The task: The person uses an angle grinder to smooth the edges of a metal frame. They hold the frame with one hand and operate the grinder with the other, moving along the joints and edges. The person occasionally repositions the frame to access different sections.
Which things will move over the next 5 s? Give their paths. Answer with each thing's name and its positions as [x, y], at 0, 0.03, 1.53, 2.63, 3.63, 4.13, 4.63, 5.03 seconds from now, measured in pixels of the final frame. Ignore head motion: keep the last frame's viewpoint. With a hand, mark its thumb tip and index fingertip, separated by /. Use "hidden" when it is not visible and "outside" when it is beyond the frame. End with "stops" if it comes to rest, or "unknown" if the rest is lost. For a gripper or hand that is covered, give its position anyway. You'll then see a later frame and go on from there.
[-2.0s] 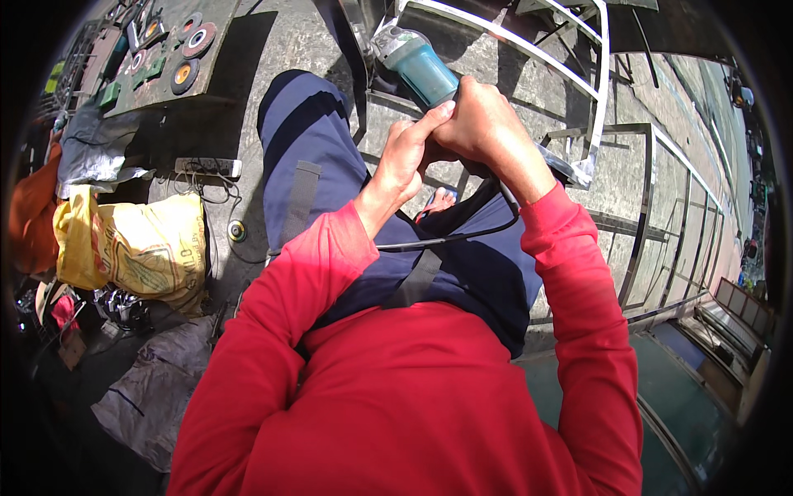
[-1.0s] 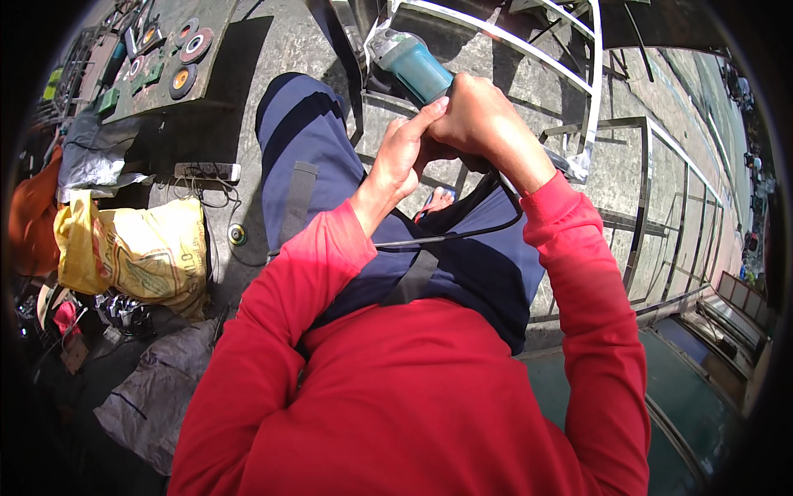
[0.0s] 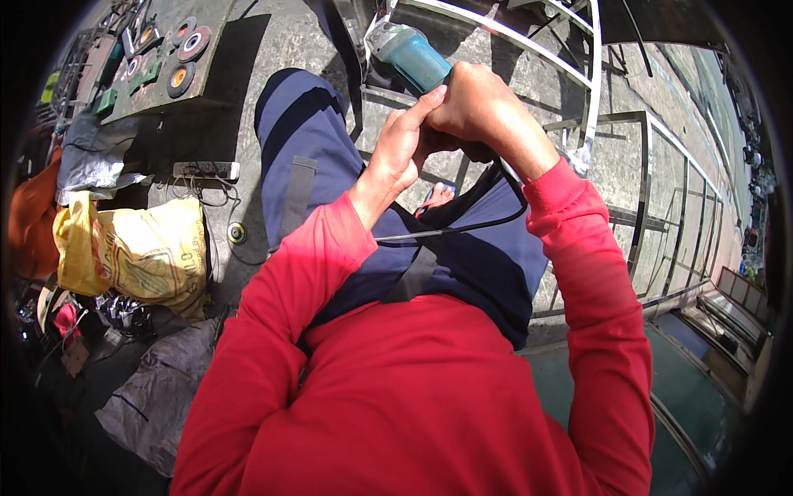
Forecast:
teal angle grinder: [424, 68] [424, 70] [428, 71] [429, 76] [426, 73] [437, 85] [453, 119] [452, 120]
left hand: [435, 91]/[455, 102] [435, 91]/[455, 102] [441, 98]/[457, 108] [445, 109]/[459, 120] [446, 98]/[458, 127] [455, 119]/[462, 140] [474, 161]/[477, 163] [478, 161]/[476, 166]
right hand: [438, 110]/[458, 107] [438, 110]/[459, 107] [436, 113]/[465, 109] [442, 122]/[473, 112] [439, 121]/[473, 110] [448, 130]/[478, 120] [461, 162]/[482, 142] [458, 159]/[481, 135]

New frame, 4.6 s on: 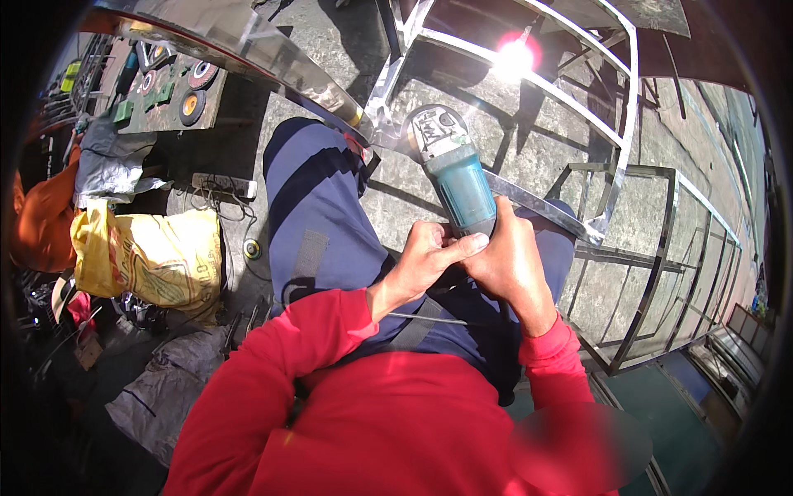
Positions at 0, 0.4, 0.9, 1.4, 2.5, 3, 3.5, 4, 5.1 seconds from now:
teal angle grinder: [463, 187] [464, 188] [445, 144] [443, 136] [434, 127] stops
left hand: [479, 240]/[484, 237] [483, 241]/[483, 239] [473, 195]/[478, 196] [464, 180]/[475, 192] [451, 162]/[471, 172] [448, 160]/[468, 162] [448, 161]/[467, 162] [457, 164]/[475, 168] [457, 161]/[478, 172]
right hand: [466, 238]/[493, 213] [463, 235]/[491, 208] [463, 197]/[486, 171] [454, 188]/[484, 163] [450, 173]/[479, 150] [447, 170]/[476, 147] [448, 171]/[475, 147] [452, 177]/[479, 164] [448, 176]/[486, 162]

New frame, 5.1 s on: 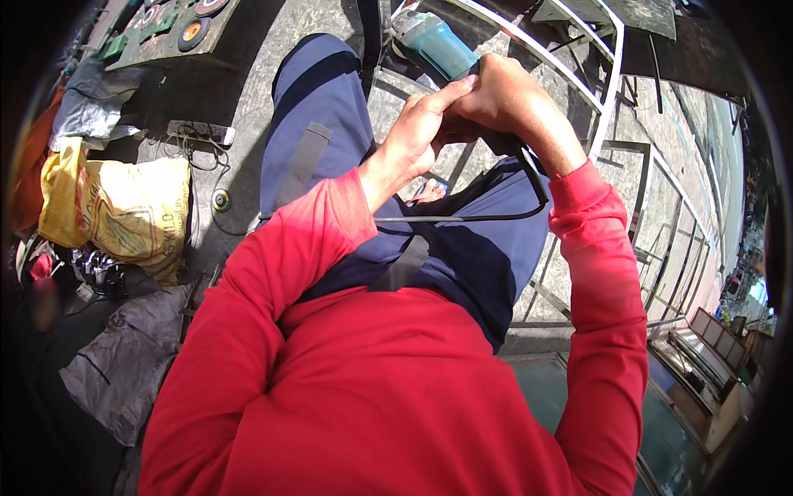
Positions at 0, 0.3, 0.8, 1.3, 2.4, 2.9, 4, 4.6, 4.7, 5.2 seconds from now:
teal angle grinder: [446, 52] [444, 53] [453, 64] [447, 56] [447, 57] [447, 56] [446, 55] [445, 55] [446, 55] [458, 62]
left hand: [465, 80]/[479, 100] [462, 81]/[477, 97] [468, 97]/[478, 112] [462, 82]/[477, 95] [466, 84]/[479, 103] [465, 79]/[480, 99] [464, 77]/[480, 97] [461, 77]/[477, 94] [460, 77]/[476, 94] [475, 99]/[480, 113]

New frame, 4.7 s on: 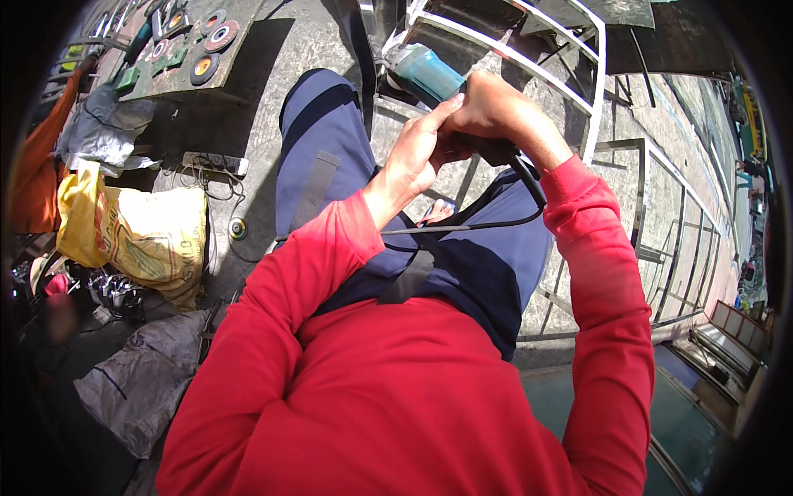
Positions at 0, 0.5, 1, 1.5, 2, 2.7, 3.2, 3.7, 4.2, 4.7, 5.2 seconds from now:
left hand: [449, 97]/[466, 112] [465, 116]/[473, 129] [450, 108]/[464, 120] [443, 106]/[459, 116] [444, 103]/[458, 108] [446, 101]/[461, 109] [442, 100]/[459, 103] [443, 96]/[461, 106] [442, 95]/[464, 104] [440, 97]/[464, 101] [445, 99]/[464, 111]
right hand: [447, 121]/[472, 113] [453, 124]/[476, 122] [448, 116]/[473, 110] [445, 120]/[465, 110] [442, 116]/[463, 105] [446, 116]/[466, 103] [438, 112]/[465, 97] [448, 113]/[465, 102] [448, 112]/[465, 102] [447, 113]/[463, 107] [447, 114]/[466, 109]

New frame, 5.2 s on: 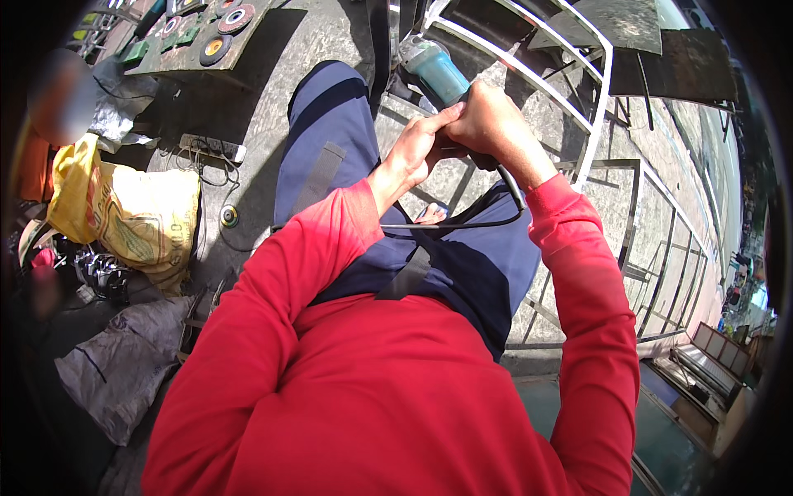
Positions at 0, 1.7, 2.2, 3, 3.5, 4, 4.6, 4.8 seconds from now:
teal angle grinder: [444, 79] [442, 85] [443, 88] [442, 81] [441, 83] [470, 124] [468, 149] [467, 154]
left hand: [455, 104]/[471, 118] [451, 109]/[464, 124] [456, 111]/[466, 127] [453, 104]/[466, 122] [455, 107]/[466, 126] [475, 162]/[474, 182] [477, 194]/[475, 197] [481, 196]/[478, 195]
right hand: [455, 118]/[473, 116] [447, 122]/[470, 121] [448, 124]/[473, 125] [445, 119]/[472, 118] [448, 123]/[472, 122] [460, 169]/[490, 159] [461, 180]/[484, 169] [462, 184]/[484, 167]

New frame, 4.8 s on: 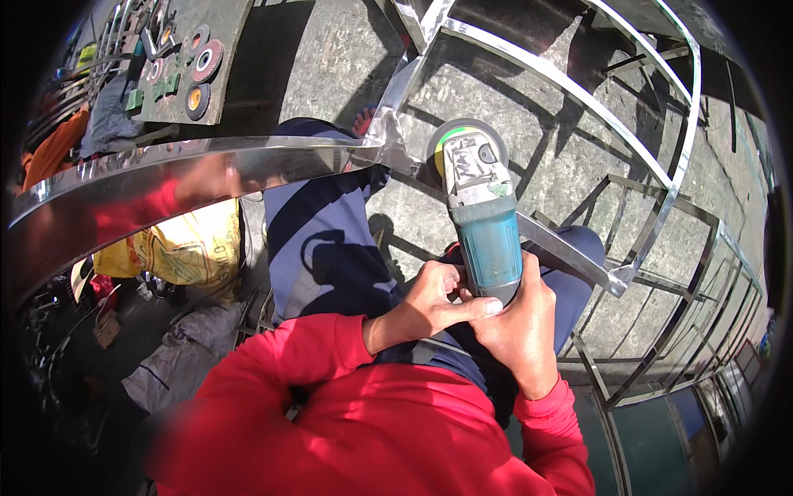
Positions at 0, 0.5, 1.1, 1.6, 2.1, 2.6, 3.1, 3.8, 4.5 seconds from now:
teal angle grinder: [489, 242] [487, 252] [468, 231] [459, 210] [462, 192] [459, 169] [472, 167] [451, 147] [448, 147]
left hand: [493, 310]/[497, 293] [492, 319]/[491, 295] [481, 301]/[486, 285] [474, 272]/[485, 272] [474, 250]/[477, 263] [474, 224]/[489, 232] [482, 225]/[498, 224] [463, 197]/[487, 198] [464, 196]/[487, 198]
right hand: [473, 291]/[508, 263] [469, 292]/[505, 252] [464, 283]/[496, 251] [463, 269]/[500, 247] [466, 253]/[506, 233] [469, 230]/[507, 207] [472, 230]/[516, 206] [457, 209]/[501, 183] [458, 214]/[500, 185]

